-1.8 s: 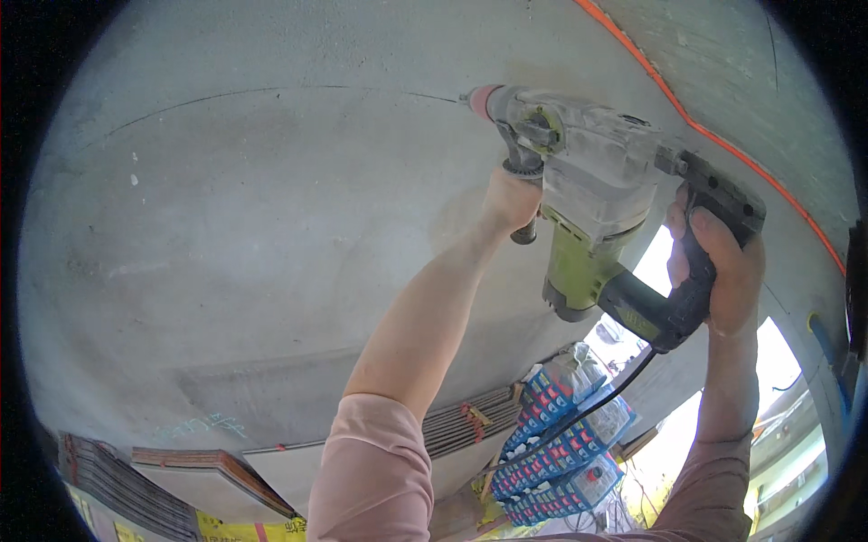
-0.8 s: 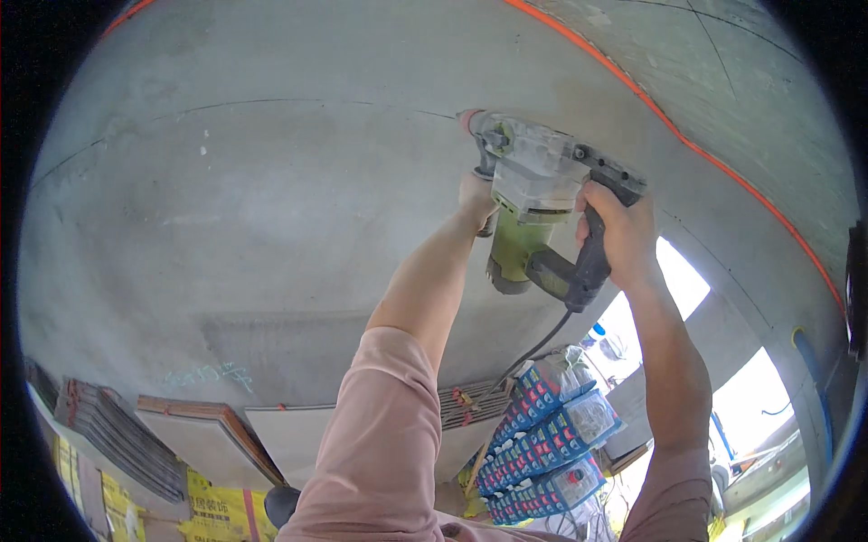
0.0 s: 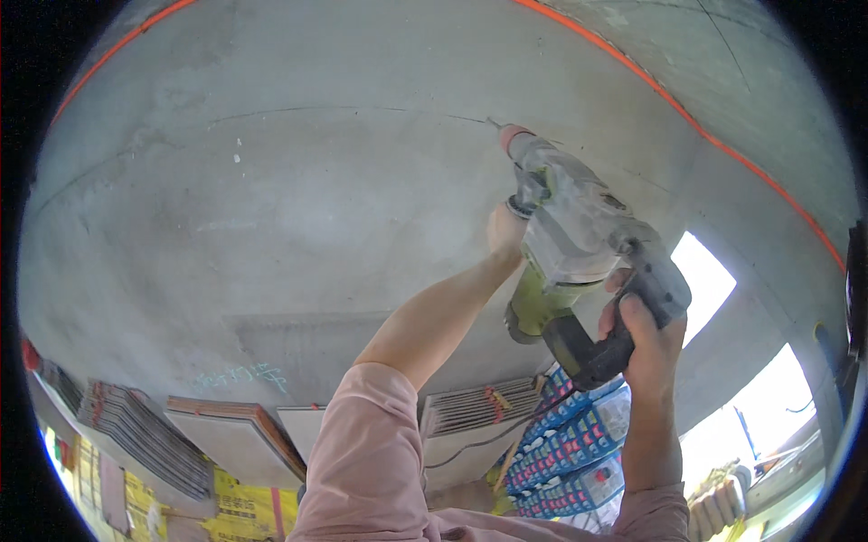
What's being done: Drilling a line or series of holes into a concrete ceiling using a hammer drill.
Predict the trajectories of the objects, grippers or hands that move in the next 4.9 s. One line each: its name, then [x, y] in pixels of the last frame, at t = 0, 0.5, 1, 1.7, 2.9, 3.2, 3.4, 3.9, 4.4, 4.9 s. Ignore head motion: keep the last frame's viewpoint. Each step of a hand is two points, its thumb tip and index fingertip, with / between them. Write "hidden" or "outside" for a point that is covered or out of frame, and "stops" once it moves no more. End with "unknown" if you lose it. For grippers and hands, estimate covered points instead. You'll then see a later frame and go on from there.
green and grey hammer drill: [575, 230] [416, 243] [388, 230] [397, 223] [370, 215] [397, 196] [417, 186] [393, 178] [399, 173] [405, 174]
left hand: [529, 207]/[523, 216] [388, 212]/[401, 220] [355, 200]/[369, 206] [372, 186]/[385, 191] [372, 193]/[377, 197] [400, 193]/[404, 190] [415, 183]/[414, 188] [396, 171]/[414, 172] [403, 166]/[423, 157] [409, 158]/[426, 145]
right hand: [627, 293]/[623, 259] [459, 316]/[458, 314] [410, 302]/[418, 289] [361, 286]/[371, 265] [295, 286]/[313, 255] [335, 245]/[371, 215] [373, 219]/[406, 206] [306, 221]/[355, 185] [316, 211]/[341, 212] [327, 212]/[373, 179]

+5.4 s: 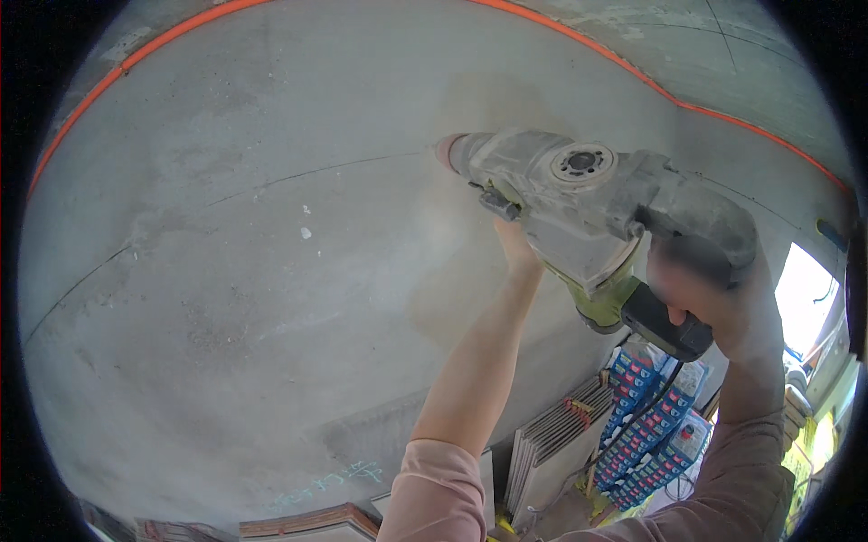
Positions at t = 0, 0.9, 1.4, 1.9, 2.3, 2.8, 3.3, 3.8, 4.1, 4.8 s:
green and grey hammer drill: [580, 214] [579, 198] [584, 184] [574, 179] [573, 179] [587, 162] [593, 152] [582, 169] [576, 177] [564, 182]
left hand: [514, 199]/[525, 186] [530, 188]/[527, 173] [537, 180]/[531, 169] [562, 187]/[522, 158] [537, 177]/[532, 164] [544, 165]/[534, 146] [534, 157]/[528, 140] [543, 177]/[536, 161] [536, 192]/[535, 186] [518, 203]/[519, 210]
right hand: [657, 268]/[659, 229] [658, 252]/[664, 215] [658, 222]/[656, 203] [649, 221]/[656, 177] [656, 222]/[661, 167] [666, 205]/[658, 155] [664, 183]/[660, 164] [655, 185]/[649, 183] [655, 184]/[646, 183] [654, 164]/[644, 179]

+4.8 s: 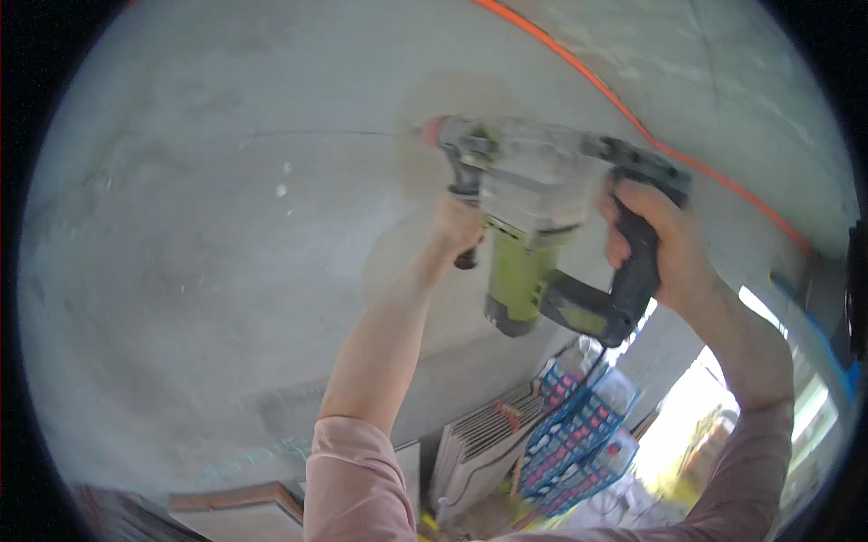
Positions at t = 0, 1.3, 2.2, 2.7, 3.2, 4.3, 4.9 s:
green and grey hammer drill: [536, 187] [539, 163] [531, 179] [543, 176] [553, 159] [553, 134] [583, 241]
left hand: [486, 200]/[485, 206] [501, 185]/[491, 167] [482, 186]/[478, 175] [486, 170]/[492, 161] [506, 155]/[509, 145] [518, 152]/[515, 154] [539, 228]/[537, 219]
right hand: [622, 182]/[610, 194] [617, 156]/[620, 179] [613, 171]/[622, 193] [617, 175]/[621, 191] [627, 161]/[619, 163] [628, 115]/[630, 132] [666, 334]/[675, 265]

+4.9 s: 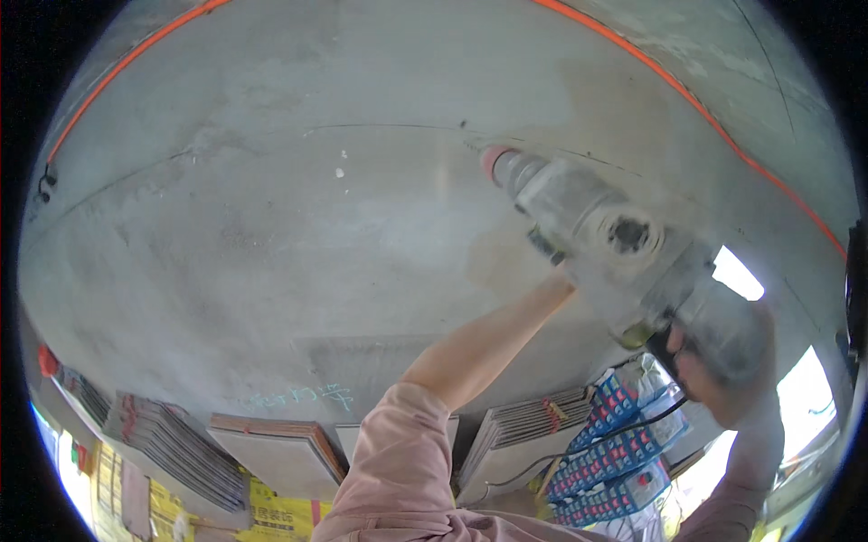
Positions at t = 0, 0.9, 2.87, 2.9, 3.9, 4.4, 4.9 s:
green and grey hammer drill: [617, 251] [450, 507] [463, 541] [462, 540] [308, 525] [336, 530] [362, 538]
left hand: [587, 230]/[588, 220] [452, 520]/[459, 502] [449, 521]/[446, 519] [449, 520]/[446, 519] [317, 516]/[321, 510] [332, 522]/[334, 515] [352, 528]/[347, 514]
right hand: [669, 375]/[702, 296] [498, 540]/[491, 524] outside/[524, 541] outside/[522, 541] outside/[346, 539] outside/[391, 537] outside/[396, 537]

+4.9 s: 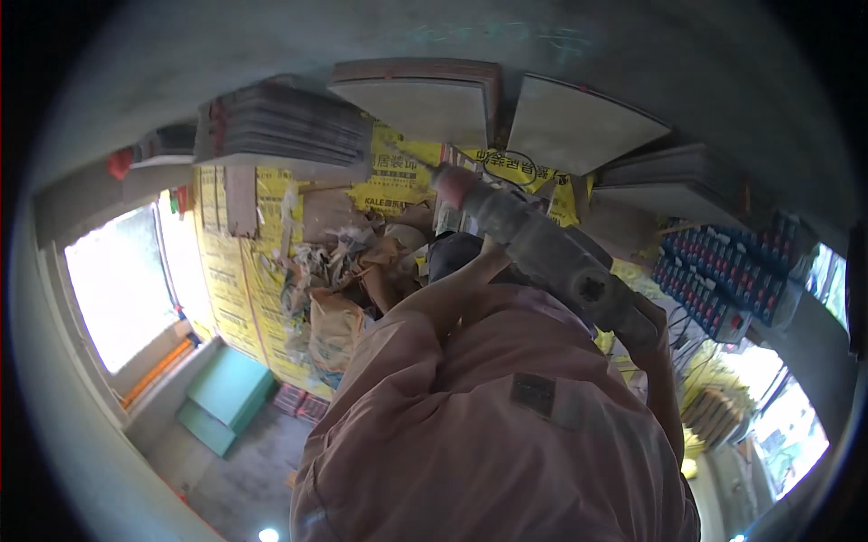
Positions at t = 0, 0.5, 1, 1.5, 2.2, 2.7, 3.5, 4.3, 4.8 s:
green and grey hammer drill: [559, 264] [458, 220] [409, 200] [407, 195] [288, 147] [286, 118] outside hidden hidden
left hand: [533, 230]/[532, 210] [451, 188]/[450, 177] [398, 186]/[396, 179] [409, 178]/[406, 174] [323, 151]/[322, 151] [313, 109]/[309, 113] unknown
right hand: [613, 328]/[620, 302] [495, 301]/[512, 264] [465, 275]/[472, 229] [457, 267]/[460, 231] [280, 201]/[290, 170] [306, 197]/[299, 152] [264, 440]/[203, 477] unknown

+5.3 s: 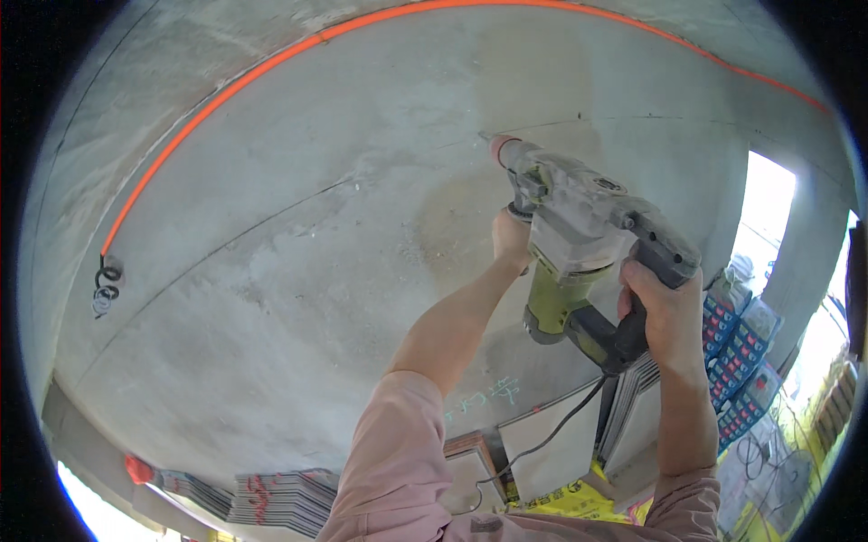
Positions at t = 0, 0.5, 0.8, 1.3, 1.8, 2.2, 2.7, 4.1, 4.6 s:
green and grey hammer drill: [580, 228] [574, 217] [568, 215] [568, 216] [588, 208] [592, 208] [575, 202] [589, 196] [590, 183]
left hand: [543, 212]/[532, 217] [538, 223]/[529, 212] [529, 214]/[521, 209] [526, 196]/[539, 197] [552, 202]/[549, 209] [554, 193]/[558, 197] [532, 182]/[548, 175] [545, 175]/[560, 174] [568, 175]/[571, 179]
right hand: [628, 261]/[628, 260] [625, 248]/[622, 245] [620, 248]/[617, 254] [612, 252]/[608, 251] [629, 241]/[637, 226] [628, 243]/[635, 232] [611, 226]/[612, 224] [618, 226]/[624, 194] [622, 216]/[630, 198]

